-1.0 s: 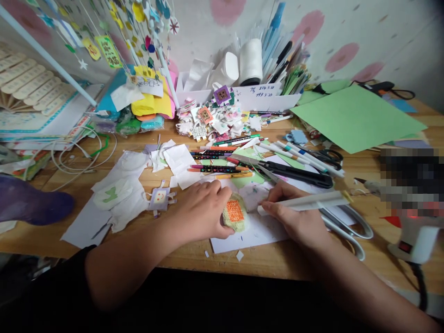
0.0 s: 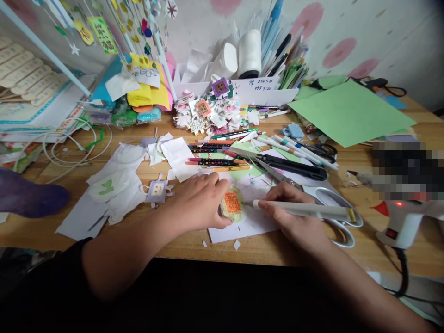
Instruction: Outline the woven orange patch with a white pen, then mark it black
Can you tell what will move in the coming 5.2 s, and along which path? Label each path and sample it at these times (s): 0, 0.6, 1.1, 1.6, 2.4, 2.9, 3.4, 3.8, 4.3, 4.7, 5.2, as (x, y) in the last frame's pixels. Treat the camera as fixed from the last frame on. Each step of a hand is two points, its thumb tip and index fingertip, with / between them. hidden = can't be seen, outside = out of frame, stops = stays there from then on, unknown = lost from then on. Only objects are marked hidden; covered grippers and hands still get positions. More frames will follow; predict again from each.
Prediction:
white marker pen: (301, 209) (301, 210) (301, 214) (301, 213) (304, 211) (304, 211) (305, 209) (319, 203) (327, 207) (338, 201) (368, 219)
left hand: (229, 221)/(226, 191) (229, 221)/(225, 191) (229, 221)/(226, 191) (228, 221)/(226, 191) (229, 221)/(226, 191) (228, 221)/(225, 192) (228, 221)/(225, 192) (223, 221)/(233, 186) (221, 187)/(221, 180) (219, 177)/(232, 169) (235, 211)/(218, 187)
right hand: (261, 201)/(270, 206) (260, 206)/(269, 210) (260, 211)/(269, 215) (261, 210)/(270, 214) (263, 206)/(271, 212) (265, 203)/(272, 208) (264, 202)/(271, 207) (284, 195)/(289, 204) (295, 192)/(292, 203) (309, 189)/(303, 185) (327, 198)/(322, 176)

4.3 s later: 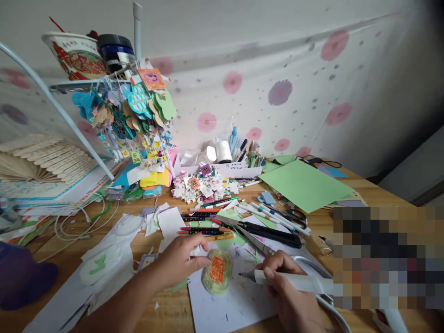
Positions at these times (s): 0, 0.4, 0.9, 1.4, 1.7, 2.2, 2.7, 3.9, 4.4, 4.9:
white marker pen: (293, 281) (296, 274) (316, 293) (323, 294) (283, 298) (276, 301) (277, 303) (282, 300) (277, 311) (273, 317)
left hand: (207, 259)/(208, 251) (205, 249)/(216, 241) (220, 290)/(206, 259) (225, 300)/(211, 266) (224, 303)/(212, 266) (224, 301)/(211, 274) (223, 299)/(211, 271) (220, 298)/(212, 270) (211, 294)/(213, 268) (210, 294)/(212, 269)
right hand: (264, 265)/(269, 277) (272, 261)/(271, 257) (282, 270)/(278, 249) (277, 272)/(276, 269) (247, 291)/(258, 293) (240, 298)/(251, 298) (241, 296)/(251, 298) (245, 290)/(256, 293) (241, 301)/(251, 303) (236, 308)/(247, 308)

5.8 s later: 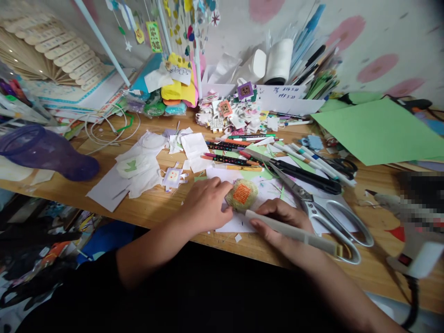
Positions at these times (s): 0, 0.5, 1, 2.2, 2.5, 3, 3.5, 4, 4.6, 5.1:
white marker pen: (290, 231) (309, 209) (327, 216) (310, 212) (315, 211) (314, 214) (314, 210) (306, 204) (319, 205) (336, 212)
left hand: (229, 206)/(232, 190) (228, 205)/(235, 186) (241, 208)/(237, 185) (237, 208)/(238, 186) (236, 208)/(238, 186) (237, 209)/(239, 186) (235, 207)/(239, 187) (232, 208)/(241, 189) (230, 209)/(242, 186) (208, 201)/(206, 184)
right hand: (255, 219)/(262, 218) (271, 195)/(280, 198) (283, 196)/(291, 201) (270, 198)/(277, 203) (272, 198)/(280, 202) (273, 200)/(280, 205) (275, 197)/(282, 201) (271, 194)/(278, 198) (277, 195)/(284, 201) (302, 195)/(308, 188)

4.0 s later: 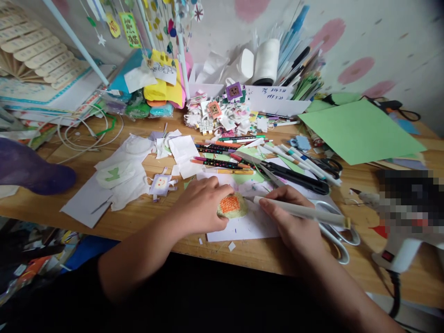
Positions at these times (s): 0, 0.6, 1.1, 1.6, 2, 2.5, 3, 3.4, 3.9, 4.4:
white marker pen: (298, 210) (312, 211) (330, 220) (363, 276) (308, 293) (298, 307) (184, 161) (204, 140) (211, 134) (206, 135)
white marker cap: hidden hidden (191, 205) (240, 274) (247, 326) outside (154, 179) (184, 139) (186, 138) (188, 136)
left hand: (224, 217)/(233, 195) (223, 217)/(234, 192) (199, 211)/(197, 193) (241, 252)/(244, 233) (249, 288)/(254, 260) (254, 326)/(255, 298) (165, 179)/(170, 169) (187, 144)/(193, 139) (197, 151)/(202, 151) (199, 164)/(201, 162)
right hand: (263, 201)/(271, 204) (270, 202)/(276, 207) (294, 203)/(299, 195) (337, 259)/(328, 257) (279, 278)/(278, 274) (260, 280)/(267, 290) (301, 215)/(296, 208) (279, 224)/(278, 223) (282, 220)/(277, 213) (275, 218)/(271, 216)

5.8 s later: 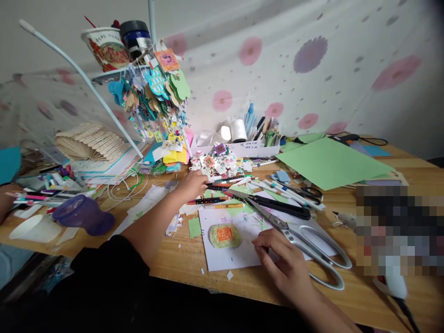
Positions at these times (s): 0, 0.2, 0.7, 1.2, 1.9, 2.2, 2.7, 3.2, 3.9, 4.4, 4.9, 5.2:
green oval piece with woven orange patch: (225, 235) (225, 235) (225, 235) (225, 235) (225, 235) (225, 235) (225, 235) (225, 235) (226, 234) (227, 233) (230, 234) (234, 232)
black patterned pen: (216, 183) (208, 186) (233, 230) (260, 250) (273, 264) (267, 265) (288, 239) (268, 215) (265, 218) (279, 220) (277, 216) (275, 216)
left hand: (207, 187)/(209, 187) (207, 182)/(208, 183) (224, 223)/(224, 221) (223, 256)/(225, 247) (230, 276)/(231, 242) (232, 259)/(232, 261) (190, 219)/(199, 210) (218, 233)/(222, 212) (218, 247)/(217, 226) (221, 234)/(222, 223) (222, 240)/(224, 225) (224, 238)/(225, 226)
right hand: (260, 248)/(255, 248) (261, 245)/(255, 242) (237, 247)/(232, 226) (241, 247)/(236, 241) (245, 247)/(252, 250) (237, 257)/(238, 254) (264, 229)/(261, 224) (248, 209)/(251, 216) (241, 214)/(245, 221) (251, 213)/(259, 220) (252, 210)/(260, 216) (249, 211)/(255, 217)

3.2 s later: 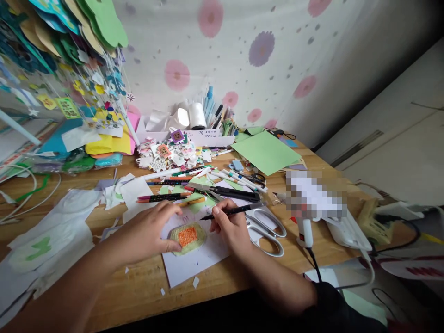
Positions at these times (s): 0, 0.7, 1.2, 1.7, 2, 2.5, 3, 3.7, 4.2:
green oval piece with woven orange patch: (187, 237) (187, 239) (190, 235) (193, 235) stops
black patterned pen: (232, 211) (230, 216) (243, 216) (242, 212) (239, 211) (232, 224) (224, 226) stops
left hand: (178, 243)/(182, 216) (179, 259)/(177, 233) (182, 240)/(182, 225) (183, 246)/(184, 227) (186, 245)/(186, 229) (192, 253)/(187, 229) stops
right hand: (213, 208)/(216, 215) (205, 215)/(209, 223) (217, 215)/(226, 220) (218, 211)/(225, 215) (214, 211)/(220, 216) (200, 228)/(204, 229) (195, 230)/(199, 231) stops

